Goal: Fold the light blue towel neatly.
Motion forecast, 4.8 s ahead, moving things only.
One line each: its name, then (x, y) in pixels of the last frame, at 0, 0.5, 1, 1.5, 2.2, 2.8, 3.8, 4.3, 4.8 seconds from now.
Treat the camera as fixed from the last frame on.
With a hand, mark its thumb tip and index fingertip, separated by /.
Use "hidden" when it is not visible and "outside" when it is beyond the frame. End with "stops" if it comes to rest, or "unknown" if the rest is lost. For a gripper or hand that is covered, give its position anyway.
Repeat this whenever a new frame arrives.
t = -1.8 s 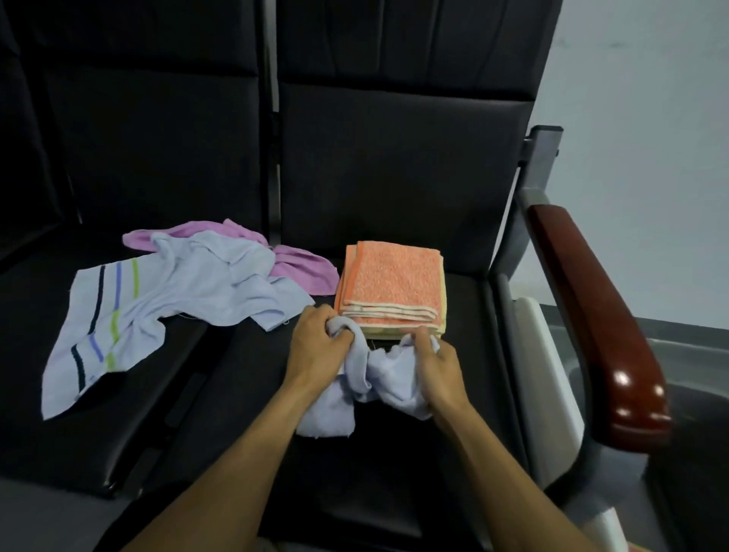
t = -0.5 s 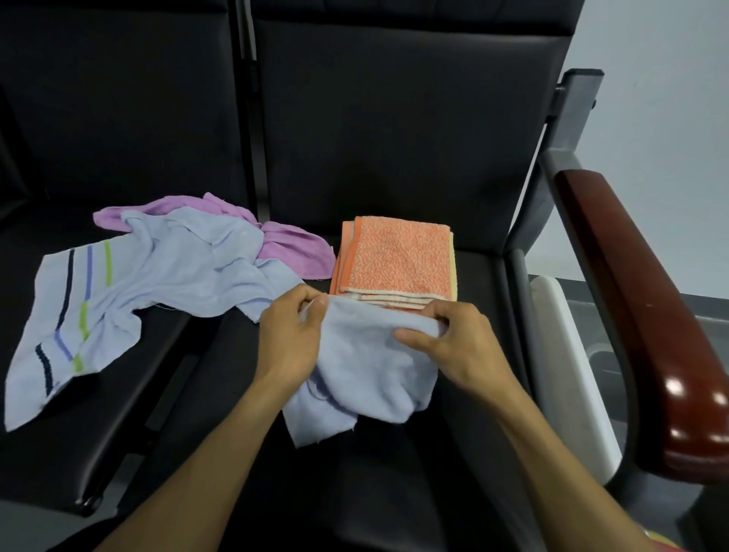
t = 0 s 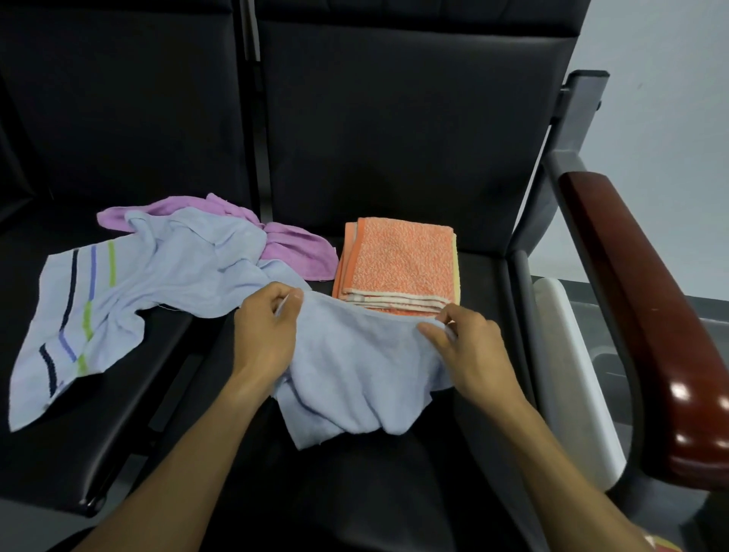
plain light blue towel: (355, 366) (358, 383) (364, 386) (369, 391) (374, 393) (374, 394) (371, 393) (367, 389) (370, 385)
left hand: (294, 290)/(300, 308) (346, 325)/(356, 323) (357, 316)/(369, 324) (377, 335)/(362, 353) (375, 335)/(366, 351) (374, 335)/(367, 346) (369, 340)/(363, 338) (368, 323)/(367, 320) (385, 323)/(367, 336)
right hand: (423, 322)/(438, 337) (389, 327)/(397, 342) (379, 326)/(385, 339) (374, 338)/(378, 302) (376, 345)/(377, 308) (379, 339)/(390, 345) (380, 339)/(392, 351) (391, 332)/(373, 329) (374, 327)/(385, 329)

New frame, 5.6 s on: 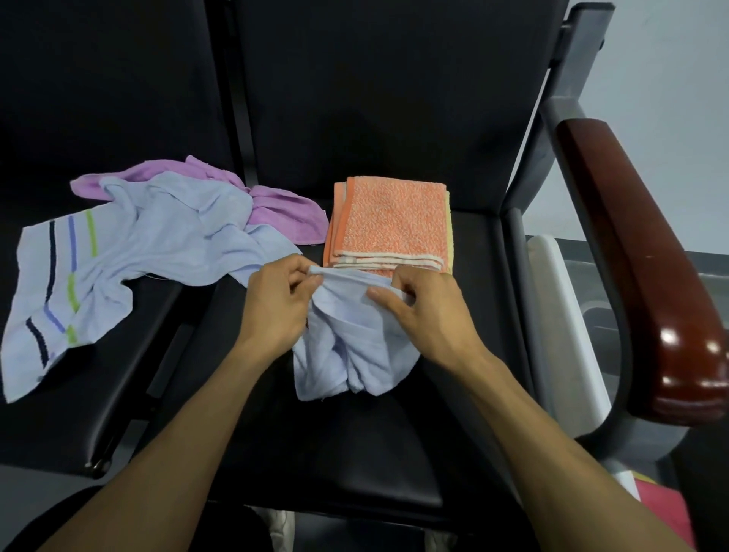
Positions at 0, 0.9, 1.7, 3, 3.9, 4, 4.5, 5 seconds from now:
plain light blue towel: (353, 336) (345, 325) (338, 324) (350, 316) (362, 332) (373, 332) (361, 506) (366, 420)
left hand: (317, 273)/(318, 284) (256, 269)/(254, 284) (222, 270)/(223, 282) (200, 243)/(203, 254) outside outside outside (215, 266)/(219, 276)
right hand: (373, 286)/(403, 308) (419, 306)/(448, 321) (463, 311)/(470, 320) (505, 279)/(497, 275) outside outside outside (554, 268)/(545, 283)

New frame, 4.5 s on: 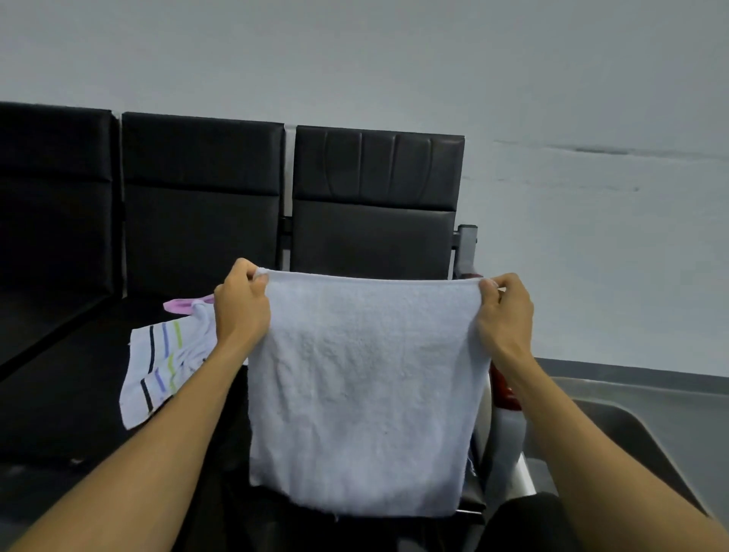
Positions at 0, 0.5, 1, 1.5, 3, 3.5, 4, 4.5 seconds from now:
plain light blue towel: (364, 389) (361, 420) (362, 426) (365, 438) (359, 445) (353, 443) (352, 437) (353, 417)
left hand: (254, 273)/(258, 284) (282, 337)/(283, 343) (306, 344)/(306, 356) (355, 364)/(353, 370) (345, 375)/(340, 372) (322, 369)/(318, 367) (327, 361)/(326, 359) (334, 328)/(333, 327)
right hand: (490, 278)/(485, 288) (450, 335)/(447, 343) (428, 348)/(426, 356) (378, 359)/(377, 366) (365, 388)/(380, 389) (381, 379)/(388, 384) (385, 373)/(390, 376) (403, 337)/(403, 327)

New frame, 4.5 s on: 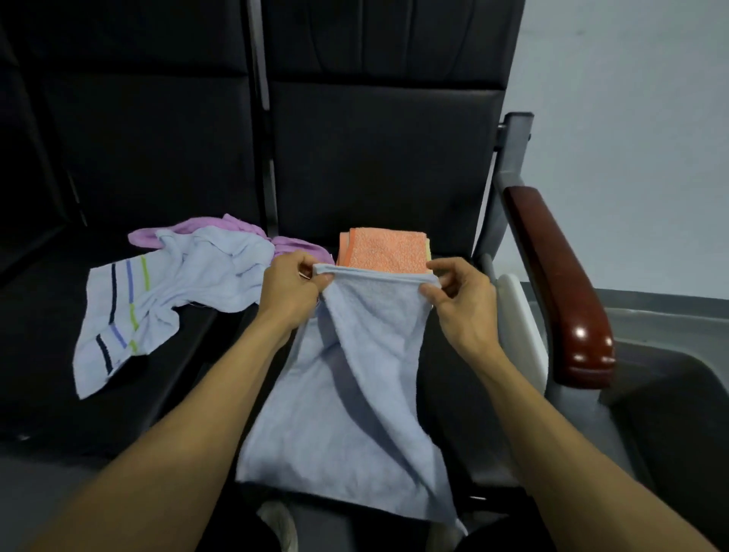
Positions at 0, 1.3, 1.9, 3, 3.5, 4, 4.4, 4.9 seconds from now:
plain light blue towel: (355, 393) (386, 375) (377, 353) (383, 366) (376, 352) (372, 359) (371, 368) (369, 374)
left hand: (327, 271)/(325, 271) (308, 261)/(300, 272) (326, 280)/(326, 298) (288, 83)/(304, 108) (331, 276)/(332, 285) (343, 269)/(351, 296) (342, 337)/(339, 324) (332, 369)/(344, 345)
right hand: (425, 283)/(426, 269) (493, 211)/(485, 224) (423, 278)/(425, 286) (521, 83)/(519, 102) (427, 274)/(429, 284) (421, 277)/(419, 300) (405, 341)/(414, 317) (405, 373)/(399, 364)

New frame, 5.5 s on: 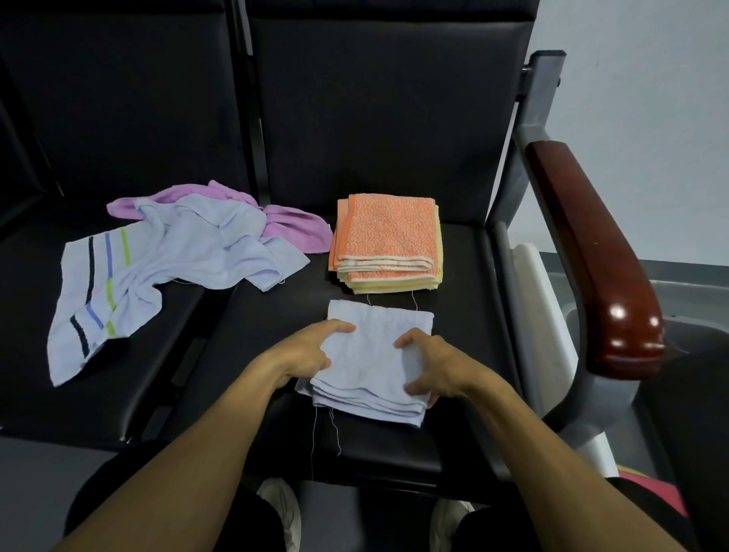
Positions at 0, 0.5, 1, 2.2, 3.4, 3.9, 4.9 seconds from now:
plain light blue towel: (370, 362) (369, 363) (369, 368) (373, 349) (389, 203) (388, 224) (388, 224)
striped light blue towel: (162, 258) (162, 258) (162, 258) (162, 258) (162, 258) (162, 258) (174, 267)
left hand: (321, 363)/(353, 328) (321, 369)/(354, 332) (365, 328)/(362, 296) (349, 320)/(340, 285) (358, 203)/(359, 162) (378, 213)/(376, 191) (247, 279)/(251, 258)
right hand: (407, 390)/(395, 346) (407, 402)/(389, 346) (374, 337)/(378, 313) (403, 310)/(420, 296) (423, 203)/(437, 152) (388, 212)/(395, 191) (266, 279)/(272, 268)

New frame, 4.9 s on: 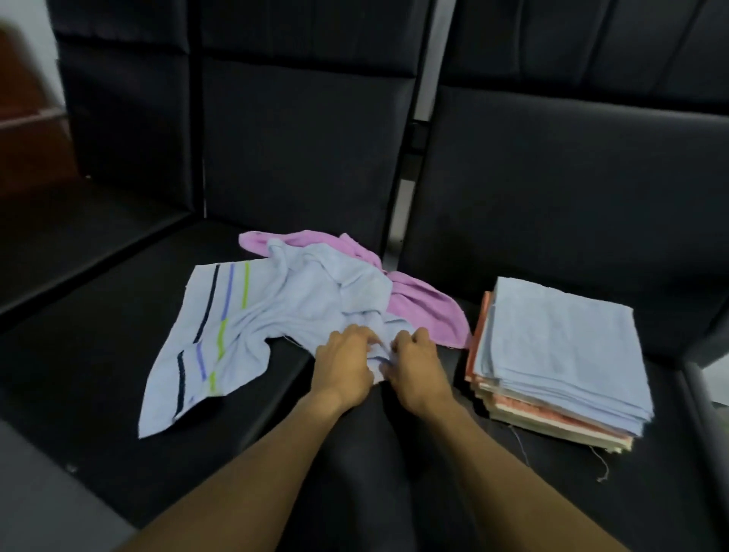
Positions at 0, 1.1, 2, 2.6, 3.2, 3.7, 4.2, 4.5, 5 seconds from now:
striped light blue towel: (279, 310) (359, 366) (529, 541) (498, 533) (499, 496) (495, 522) stops
left hand: (366, 362)/(374, 335) (393, 343)/(399, 345) (665, 474)/(651, 448) (541, 443)/(554, 444) (491, 381)/(502, 390) (528, 427)/(554, 433) (558, 425)/(551, 442) (574, 441)/(574, 457) (571, 441)/(572, 465)
right hand: (385, 365)/(393, 352) (421, 370)/(427, 357) (700, 501)/(727, 483) (580, 450)/(579, 444) (654, 434)/(647, 465) (575, 439)/(573, 451) (583, 434)/(585, 452) (564, 460)/(564, 416) (564, 461)/(560, 433)

